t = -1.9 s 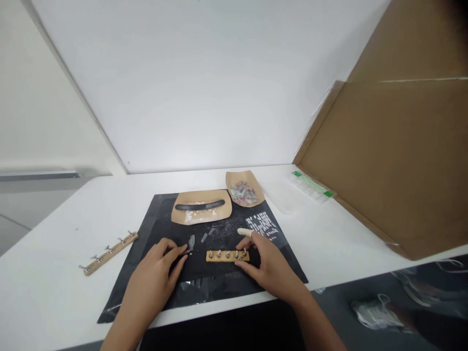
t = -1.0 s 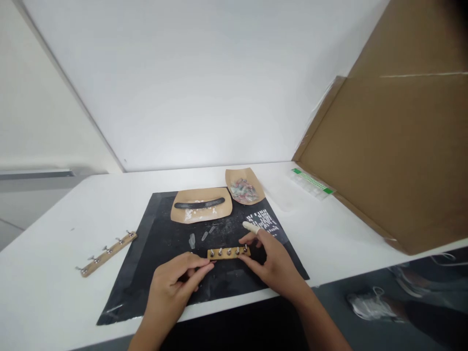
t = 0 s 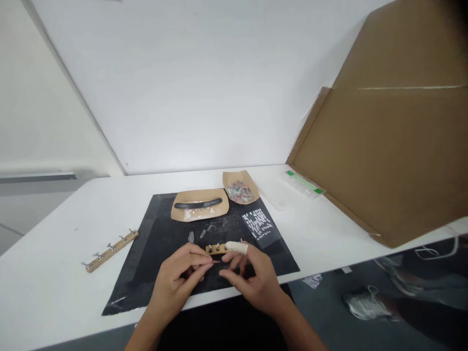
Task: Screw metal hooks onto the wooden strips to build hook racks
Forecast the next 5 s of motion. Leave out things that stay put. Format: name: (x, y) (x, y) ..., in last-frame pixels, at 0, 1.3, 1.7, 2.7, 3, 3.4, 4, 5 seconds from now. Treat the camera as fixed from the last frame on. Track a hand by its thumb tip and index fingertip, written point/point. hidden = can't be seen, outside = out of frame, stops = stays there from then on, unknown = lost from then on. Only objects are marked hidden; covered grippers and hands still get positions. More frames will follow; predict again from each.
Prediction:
small pinkish artificial nail tip: (217, 261) (216, 273) (218, 273) (212, 245) stops
left hand: (207, 263)/(214, 263) (210, 281)/(217, 278) (210, 283)/(217, 275) (208, 251)/(205, 237) (208, 249)/(203, 237) (208, 249)/(203, 237) (207, 250)/(208, 247) (209, 249)/(212, 255)
right hand: (224, 271)/(227, 249) (217, 280)/(217, 264) (215, 286)/(217, 261) (215, 250)/(219, 239) (214, 250)/(215, 242) (213, 250)/(214, 242) (214, 250)/(213, 242) (218, 249)/(211, 225)

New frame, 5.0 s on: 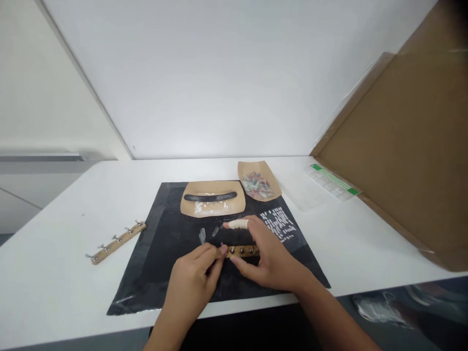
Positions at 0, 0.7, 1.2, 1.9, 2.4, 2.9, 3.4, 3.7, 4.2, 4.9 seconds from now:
left hand: (223, 254)/(227, 260) (224, 253)/(226, 263) (222, 255)/(229, 253) (220, 254)/(213, 230) (219, 254)/(214, 232) (219, 253)/(215, 234) (220, 254)/(220, 243) (224, 259)/(228, 247) (227, 259)/(233, 249) (225, 259)/(232, 250)
right hand: (236, 257)/(228, 229) (251, 261)/(238, 221) (243, 260)/(229, 232) (228, 257)/(228, 245) (226, 254)/(226, 242) (254, 228)/(251, 216) (262, 218)/(264, 221) (270, 221)/(265, 219) (263, 227)/(266, 222) (259, 251)/(263, 241)

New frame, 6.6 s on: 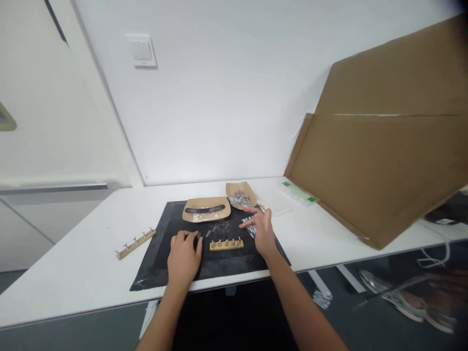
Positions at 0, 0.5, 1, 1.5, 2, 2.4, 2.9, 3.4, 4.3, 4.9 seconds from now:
small pinkish artificial nail tip: (200, 235) (199, 236) (214, 246) (225, 249) (228, 253) (231, 255) (233, 251) (232, 239) hidden hidden
left hand: (199, 238)/(199, 233) (199, 240)/(200, 239) (209, 244)/(208, 242) (223, 254)/(223, 252) (226, 255)/(230, 260) (228, 255)/(230, 264) (229, 250)/(235, 256) (226, 248)/(228, 242) (220, 243)/(223, 239) (220, 244)/(223, 239)
right hand: (257, 213)/(257, 216) (253, 214)/(255, 217) (239, 234)/(243, 227) (228, 254)/(229, 242) (229, 261)/(231, 245) (232, 260)/(233, 248) (238, 251)/(234, 243) (238, 240)/(234, 236) (240, 239)/(236, 242) (236, 241)/(234, 240)

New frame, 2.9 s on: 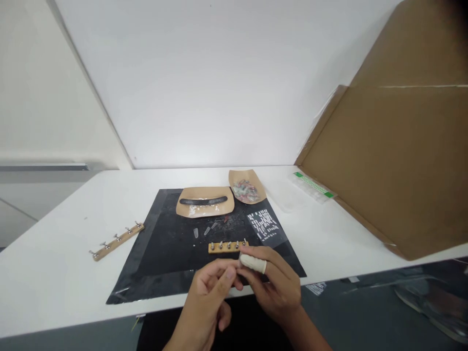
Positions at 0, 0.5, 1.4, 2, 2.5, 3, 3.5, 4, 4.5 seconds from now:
small pinkish artificial nail tip: (239, 264) (237, 242) hidden hidden (238, 242) (238, 242) (239, 242) (238, 243) hidden
left hand: (234, 263)/(240, 266) (230, 254)/(232, 246) (222, 248)/(226, 242) (222, 249)/(225, 243) (223, 248)/(224, 232) (234, 248)/(237, 235) (237, 247)/(238, 235) (237, 247)/(238, 238) (236, 246)/(241, 243)
right hand: (246, 263)/(243, 257) (245, 244)/(240, 240) (247, 242)/(241, 246) (242, 244)/(239, 243) (242, 246)/(239, 235) (241, 248)/(242, 239) stops

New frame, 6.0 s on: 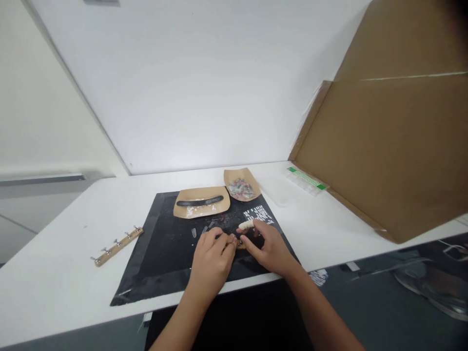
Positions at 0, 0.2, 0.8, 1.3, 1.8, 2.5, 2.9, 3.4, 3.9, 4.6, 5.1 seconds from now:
right hand: (244, 236)/(243, 232) (243, 237)/(241, 232) (243, 237)/(243, 234) (245, 233)/(245, 231) (245, 234)/(246, 233) (242, 246)/(241, 241) stops

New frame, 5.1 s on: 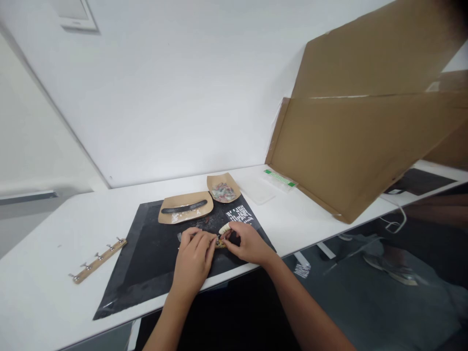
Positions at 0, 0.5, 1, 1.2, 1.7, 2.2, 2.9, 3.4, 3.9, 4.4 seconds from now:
left hand: (214, 241)/(218, 239) (213, 240)/(216, 238) (212, 241)/(214, 239) (213, 241)/(215, 240) (176, 234)/(177, 230) (190, 245)/(193, 240) (192, 247)/(195, 243) (177, 246)/(180, 230) (162, 247)/(153, 231) (195, 250)/(194, 235)
right hand: (226, 241)/(224, 239) (226, 240)/(224, 239) (235, 237)/(232, 231) (279, 229)/(270, 226) (277, 234)/(267, 223) (239, 255)/(237, 233) (237, 256)/(238, 234) (257, 232)/(251, 227) (275, 224)/(260, 214) (249, 230)/(249, 220)

